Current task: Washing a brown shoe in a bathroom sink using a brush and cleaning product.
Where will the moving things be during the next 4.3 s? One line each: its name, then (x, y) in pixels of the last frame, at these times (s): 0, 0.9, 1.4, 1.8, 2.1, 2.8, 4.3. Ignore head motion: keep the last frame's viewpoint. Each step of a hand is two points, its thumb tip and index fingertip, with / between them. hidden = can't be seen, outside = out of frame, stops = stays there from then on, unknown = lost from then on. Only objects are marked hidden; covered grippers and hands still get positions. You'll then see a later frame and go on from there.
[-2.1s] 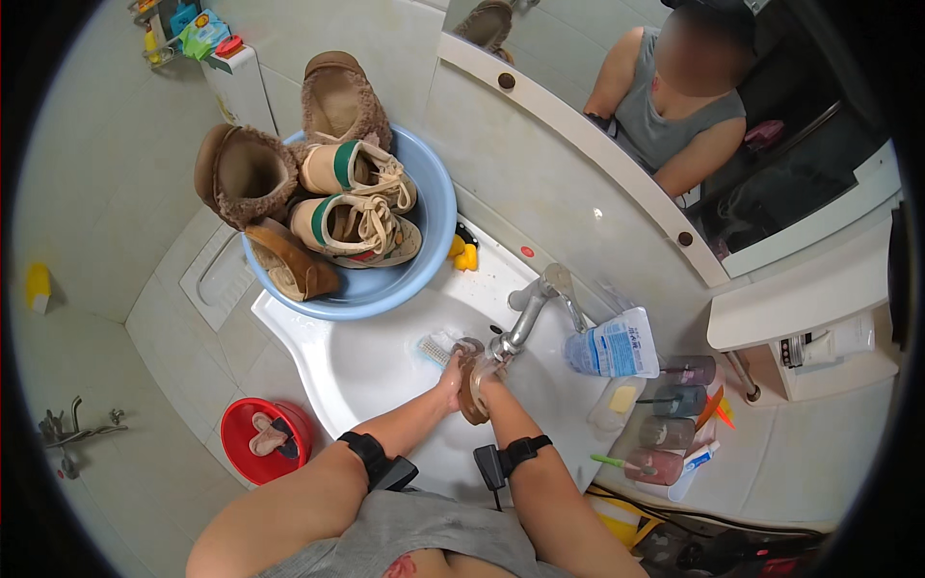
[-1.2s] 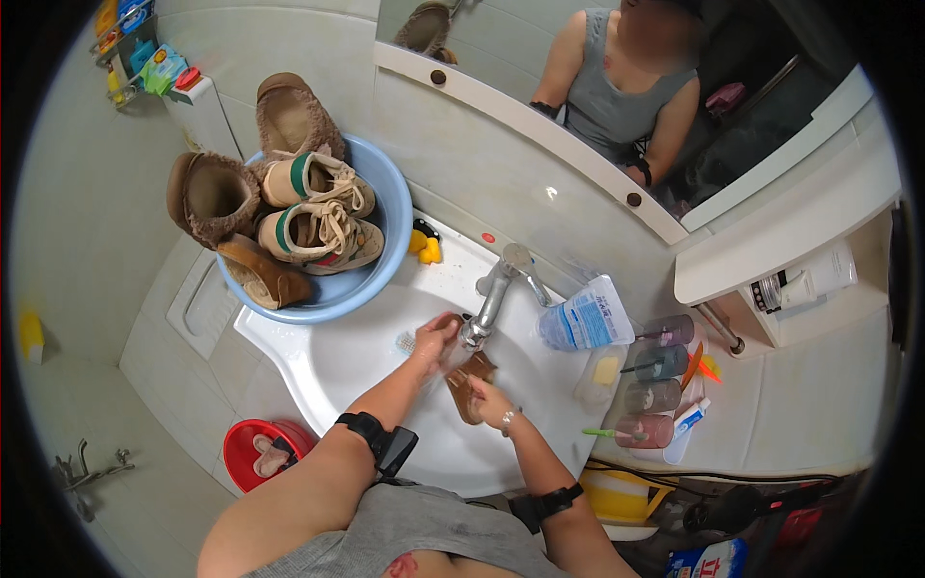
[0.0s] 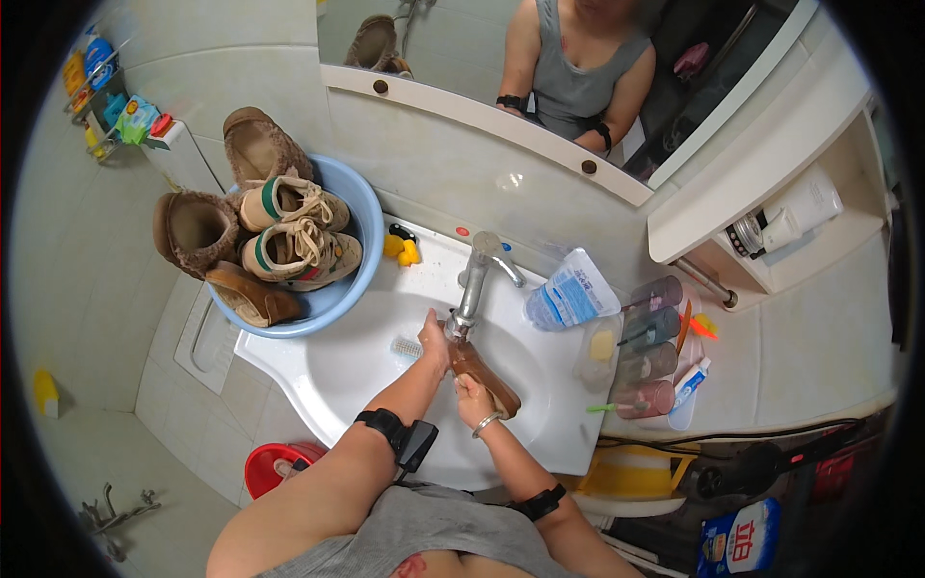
brown slip-on shoe: (484, 379) (432, 359) (445, 364) (461, 358) (465, 356) (449, 365) (454, 382)
blue and white scrub brush: (409, 350) (409, 350) (409, 350) (409, 350) (432, 355) (487, 366) (400, 347)
left hand: (430, 310)/(448, 318) (398, 333)/(413, 346) (407, 334)/(423, 350) (457, 360)/(435, 337) (440, 345)/(439, 338) (430, 331)/(460, 336) (442, 345)/(468, 348)
right hand: (454, 379)/(458, 388) (440, 329)/(447, 338) (497, 344)/(478, 344) (499, 341)/(486, 341) (501, 342)/(500, 340) (485, 366)/(495, 364) (440, 356)/(442, 352)

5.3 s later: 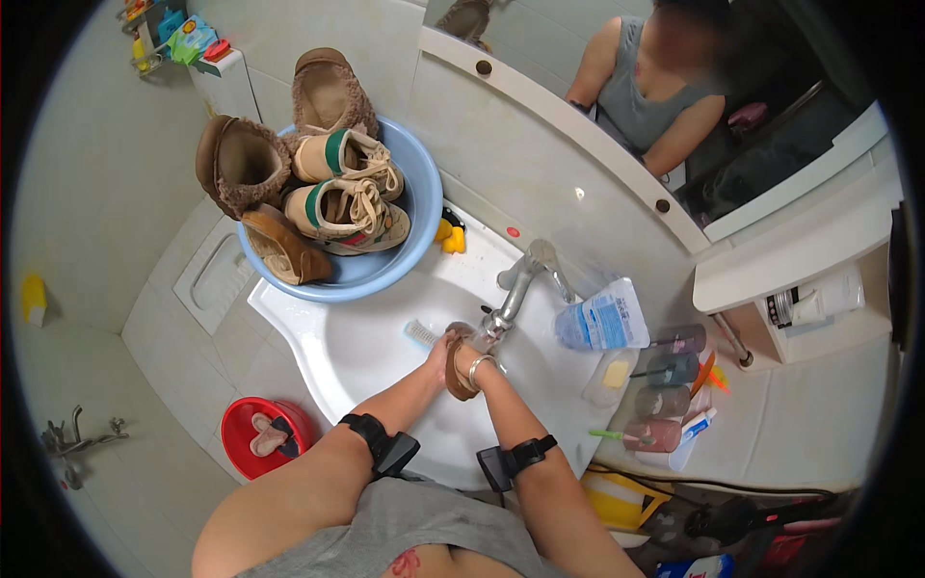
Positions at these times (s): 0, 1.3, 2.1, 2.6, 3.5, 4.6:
brown slip-on shoe: (458, 366) (446, 342) (468, 358) (458, 361) (488, 352) (482, 376)
left hand: (458, 330)/(479, 333) (432, 321)/(450, 322) (474, 330)/(469, 334) (476, 326)/(460, 330) (462, 321)/(457, 335) (474, 363)/(469, 370)
right hand: (449, 356)/(450, 358) (457, 367)/(454, 364) (500, 338)/(501, 334) (489, 340)/(481, 326) (526, 350)/(542, 341) (536, 372)/(538, 357)

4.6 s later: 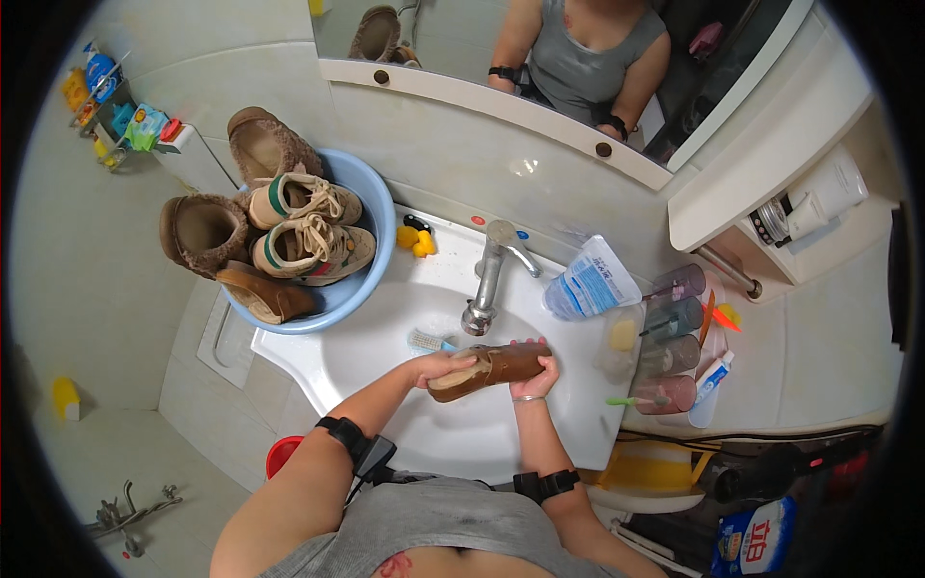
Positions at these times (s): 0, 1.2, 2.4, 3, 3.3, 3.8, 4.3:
brown slip-on shoe: (488, 370) (461, 351) (460, 337) (515, 362) (513, 361) (508, 337) (481, 327)
left hand: (476, 360)/(476, 367) (459, 321)/(458, 316) (472, 305)/(472, 304) (483, 348)/(493, 335) (494, 338)/(505, 344) (504, 317)/(507, 332) (476, 306)/(490, 306)
right hand: (541, 354)/(541, 339) (497, 339)/(472, 335) (494, 339)/(470, 326) (527, 342)/(567, 321) (507, 352)/(535, 319) (507, 316)/(525, 303) (476, 299)/(489, 286)

